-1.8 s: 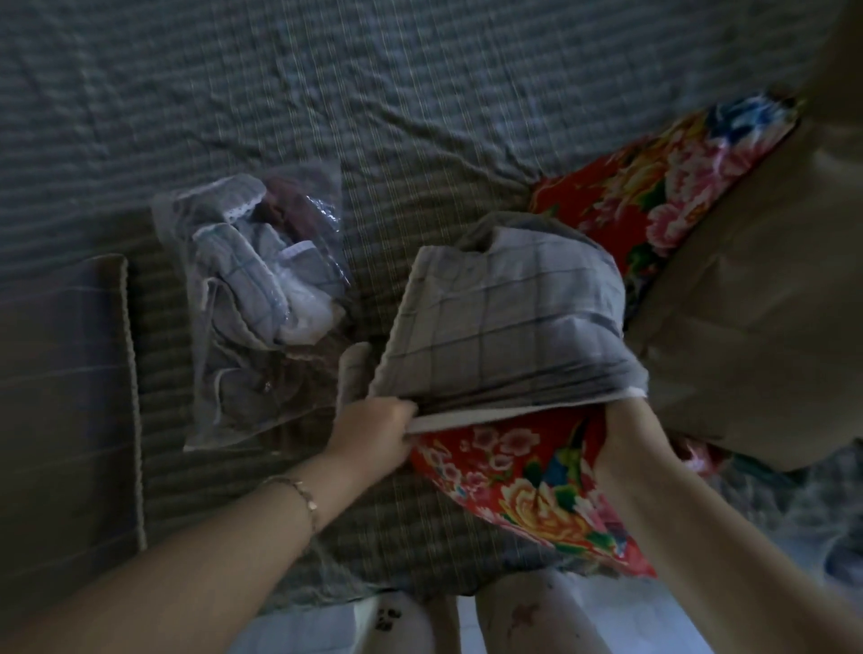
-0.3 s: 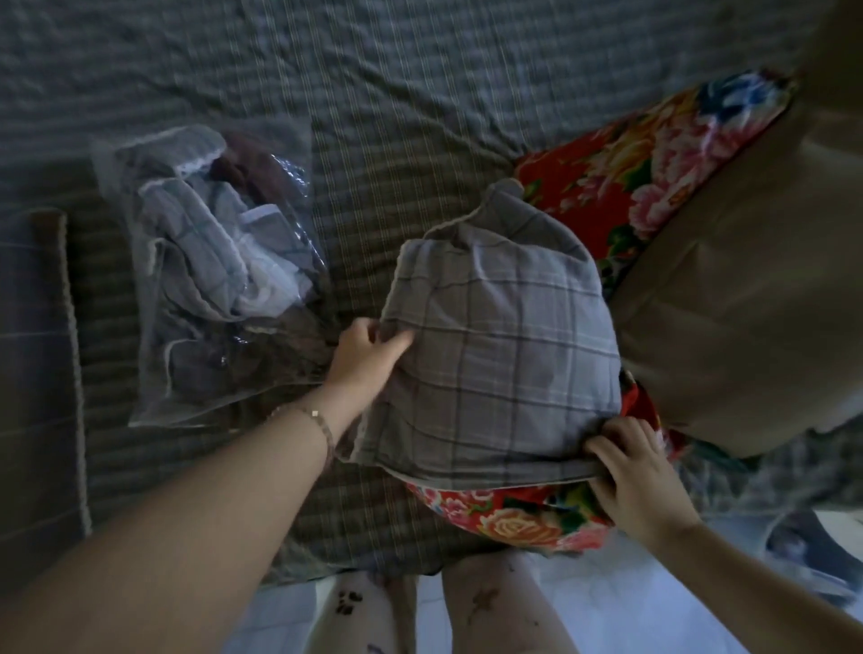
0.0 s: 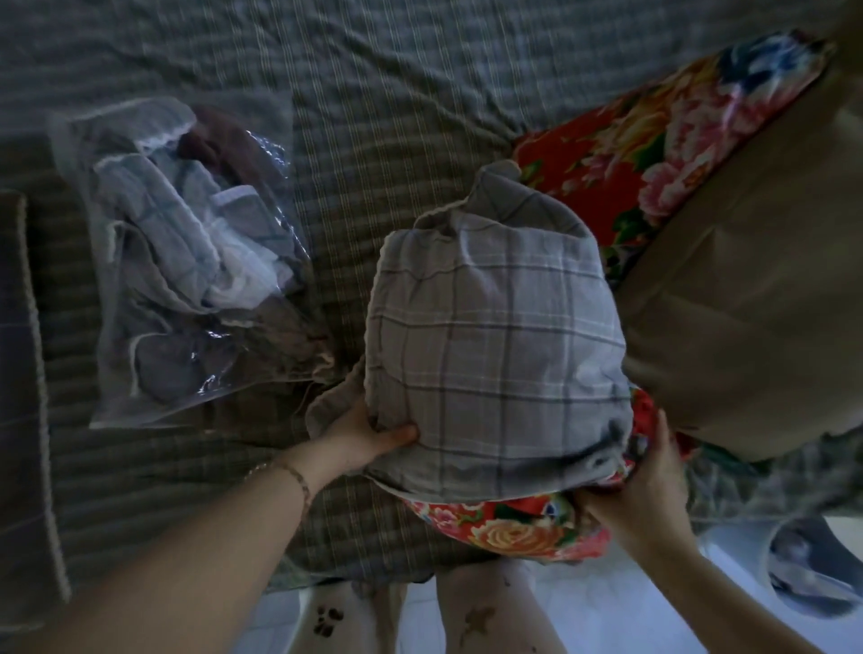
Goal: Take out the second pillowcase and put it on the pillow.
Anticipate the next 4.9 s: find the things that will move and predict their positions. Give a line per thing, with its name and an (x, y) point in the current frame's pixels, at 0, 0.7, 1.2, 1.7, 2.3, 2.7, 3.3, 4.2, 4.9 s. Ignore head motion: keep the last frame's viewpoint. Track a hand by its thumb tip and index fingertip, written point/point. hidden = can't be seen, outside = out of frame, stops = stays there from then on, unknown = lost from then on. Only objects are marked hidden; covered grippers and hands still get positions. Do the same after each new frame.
gray plaid pillowcase: (491, 351) (429, 356) (430, 341) (453, 371) (373, 320) (402, 335) (401, 334) (393, 351) (420, 340)
red floral pillow: (510, 512) (422, 518) (425, 545) (421, 527) (416, 515) stops
left hand: (421, 425)/(391, 386) (324, 494)/(306, 465) (472, 441)/(452, 455) (475, 326)/(471, 279) (324, 329)/(305, 301) (374, 408)/(365, 400) (354, 406)/(356, 393) (311, 324)/(301, 314) (323, 303)/(309, 302)
right hand: (568, 488)/(634, 414) (519, 515)/(526, 519) (467, 448)/(496, 416) (508, 433)/(493, 428) (534, 436)/(527, 422) (531, 502)/(506, 467) (514, 491)/(493, 456) (474, 324)/(471, 314) (507, 384)/(512, 388)

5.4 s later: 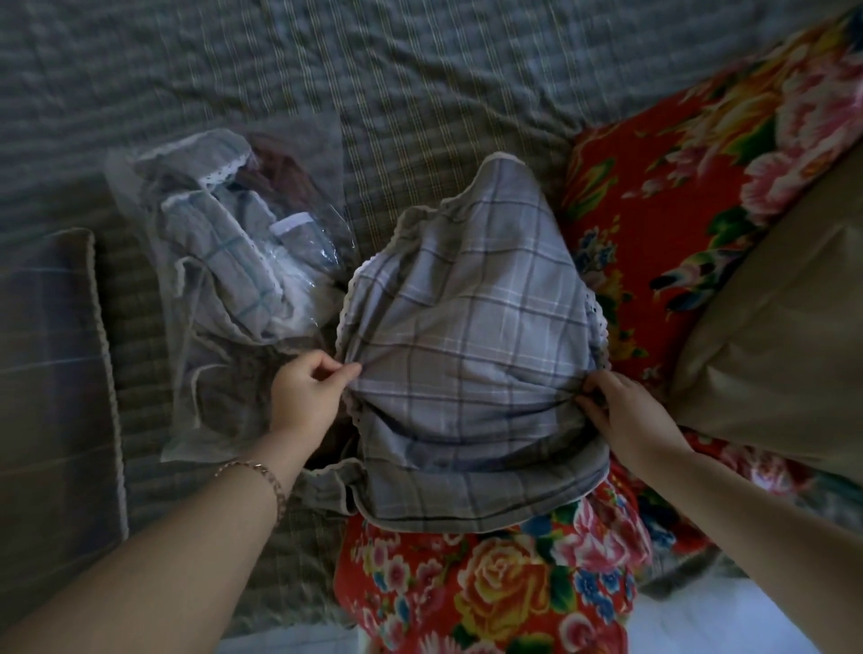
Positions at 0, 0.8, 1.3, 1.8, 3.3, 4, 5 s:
gray plaid pillowcase: (475, 364) (465, 370) (476, 378) (474, 371) (507, 305) (640, 601) (598, 596)
red floral pillow: (488, 564) (479, 574) (487, 647) outside (651, 569) outside outside
left hand: (357, 362)/(344, 377) (391, 449)/(390, 473) (415, 479)/(442, 520) (488, 599)/(473, 578) (540, 363)/(544, 331) unknown
right hand: (576, 391)/(574, 382) (603, 489)/(615, 528) (439, 611)/(534, 526) (583, 634)/(603, 641) (626, 551)/(631, 541) outside/(823, 564) outside

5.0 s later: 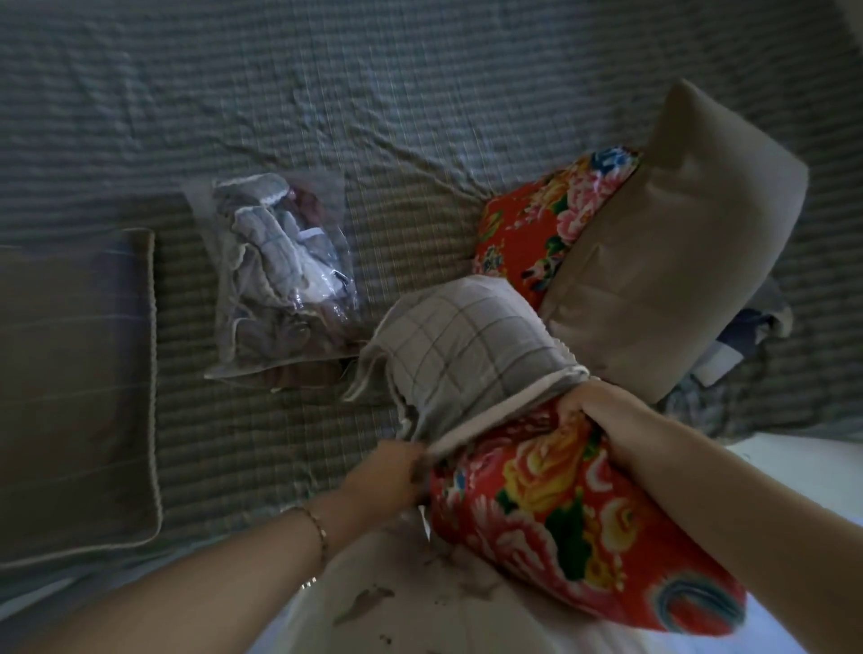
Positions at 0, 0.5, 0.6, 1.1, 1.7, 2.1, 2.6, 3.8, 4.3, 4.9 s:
gray plaid pillowcase: (469, 353) (509, 360) (506, 368) (423, 224) (415, 316) (423, 326) (433, 324) (435, 340) (426, 322) (409, 328)
red floral pillow: (560, 492) (591, 503) (588, 500) (482, 368) (483, 431) (484, 440) stops
left hand: (440, 478)/(426, 473) (451, 482)/(452, 482) (456, 477)/(446, 481) (382, 293)/(383, 317) (433, 403)/(404, 416) (388, 300)/(377, 300) (410, 315)/(401, 319) (409, 279)/(391, 271) (356, 280)/(349, 278) (325, 300)/(326, 297)
right hand: (557, 413)/(544, 406) (605, 438)/(600, 441) (606, 429)/(601, 428) (539, 336)/(513, 320) (513, 381)/(520, 371) (441, 283)/(446, 275) (447, 286)/(445, 281) (491, 292)/(487, 289) (464, 288)/(469, 304) (463, 301)/(468, 312)

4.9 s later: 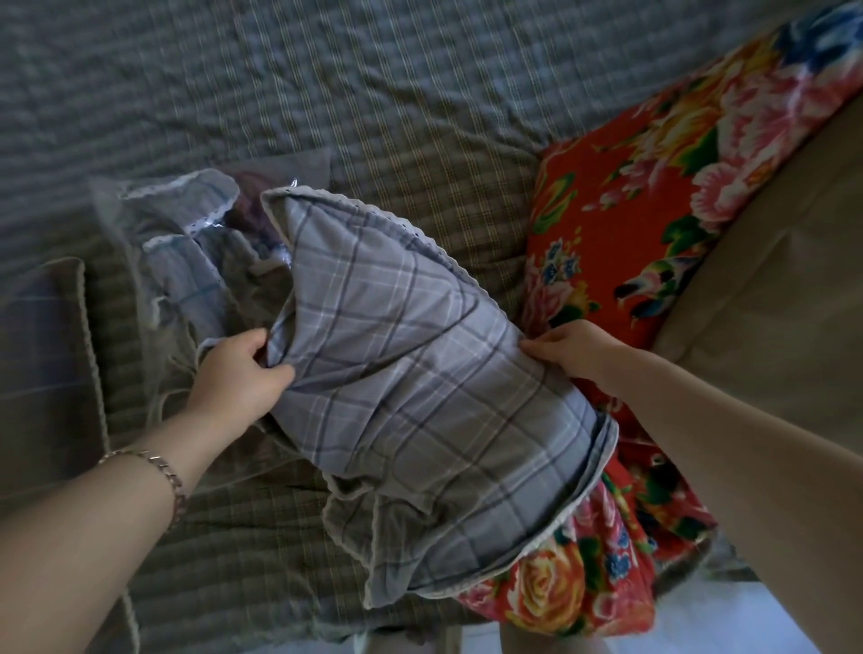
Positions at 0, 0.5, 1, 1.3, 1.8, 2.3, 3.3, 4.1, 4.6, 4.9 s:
gray plaid pillowcase: (425, 398) (421, 395) (476, 416) (477, 421) (491, 439) (473, 437) (467, 425) (422, 378) (153, 618) (409, 472)
red floral pillow: (553, 569) (555, 566) (557, 614) (562, 614) (567, 637) (556, 637) (542, 632) (506, 566) (440, 609) (395, 639)
left hand: (287, 366)/(283, 367) (277, 371)/(277, 364) (405, 341)/(383, 324) (435, 386)/(421, 398) (406, 438)/(387, 413) (381, 485)/(379, 493) (337, 502)/(342, 509) (341, 369)/(339, 379) (129, 287)/(89, 364) (363, 410)/(367, 394)
right hand: (512, 341)/(521, 355) (538, 296)/(541, 316) (600, 444)/(603, 448) (588, 439)/(595, 451) (630, 506)/(646, 521) (531, 505)/(557, 470) (474, 577)/(495, 578) (441, 443)/(463, 413) (351, 610)/(315, 592) (590, 446)/(594, 438)

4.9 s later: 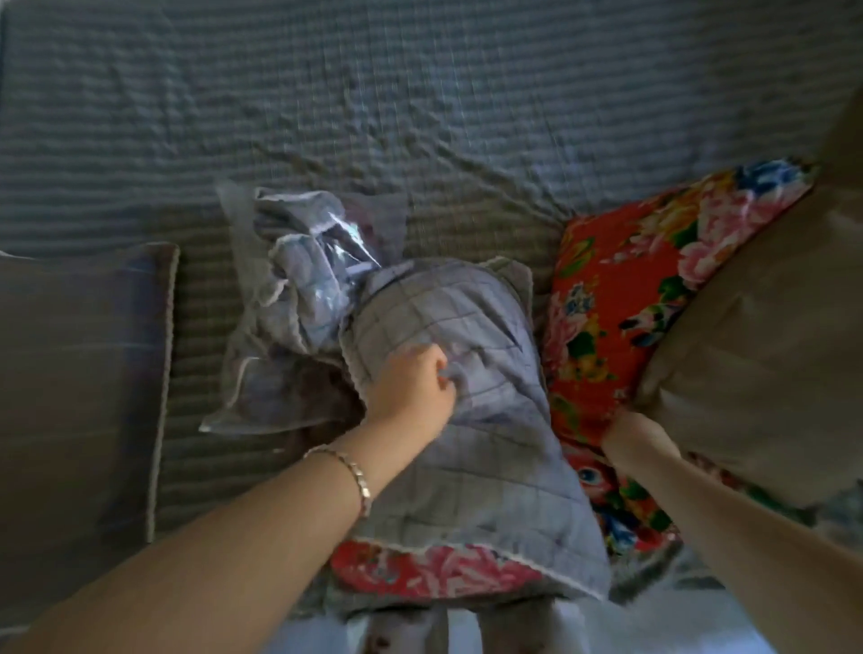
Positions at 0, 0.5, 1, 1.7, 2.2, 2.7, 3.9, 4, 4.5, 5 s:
gray plaid pillowcase: (469, 425) (472, 414) (468, 393) (458, 398) (453, 404) (468, 407) (459, 409) (460, 411) (458, 406) (454, 422)
red floral pillow: (438, 564) (360, 491) stops
left hand: (441, 373)/(443, 365) (428, 312)/(423, 313) (465, 347)/(450, 341) (370, 345)/(364, 347) (420, 412)/(403, 418) (466, 302)/(436, 318) (443, 435)/(426, 418) (433, 409)/(425, 408) (432, 469)/(420, 444) (436, 502)/(411, 524)
right hand: (596, 437)/(598, 435) (478, 320)/(479, 298) (478, 327)/(475, 315) (482, 333)/(484, 322) (471, 454)/(469, 440) (536, 345)/(545, 333) (499, 440)/(513, 410) (503, 414)/(511, 408) (474, 483)/(485, 459) (462, 534)/(461, 523)

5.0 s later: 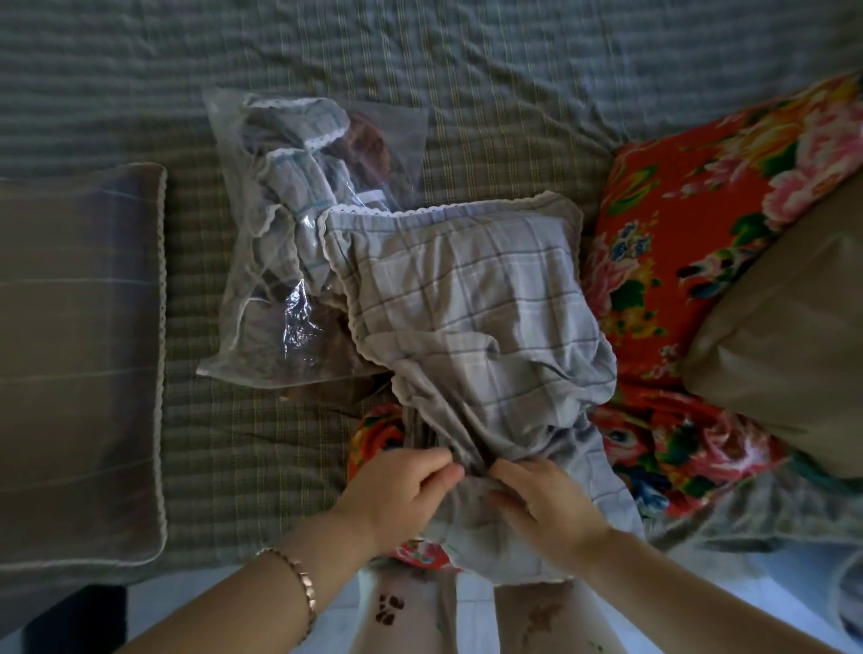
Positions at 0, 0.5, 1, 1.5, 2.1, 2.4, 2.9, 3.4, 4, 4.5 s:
gray plaid pillowcase: (485, 378) (484, 390) (490, 382) (479, 343) (535, 226) (515, 234) (522, 236) (527, 276) (521, 281) (546, 212)
red floral pillow: (380, 452) (380, 452) (379, 489) (399, 513) (565, 439) (567, 405) (562, 428) (562, 465) (545, 483) (638, 446)
left hand: (466, 466)/(436, 488) (419, 448)/(411, 452) (422, 368)/(409, 366) (397, 274)/(389, 276) (569, 328)/(582, 305) (480, 364)/(470, 334) (495, 355)/(487, 378) (410, 419)/(413, 408) (413, 429)/(420, 427) (434, 341)/(427, 350)
right hand: (491, 498)/(489, 487) (494, 525)/(502, 490) (385, 470)/(493, 446) (461, 454)/(450, 425) (700, 400)/(696, 408) (621, 349)/(611, 327) (569, 306)/(577, 290) (657, 443)/(658, 417) (635, 440)/(633, 421) (719, 337)/(712, 376)

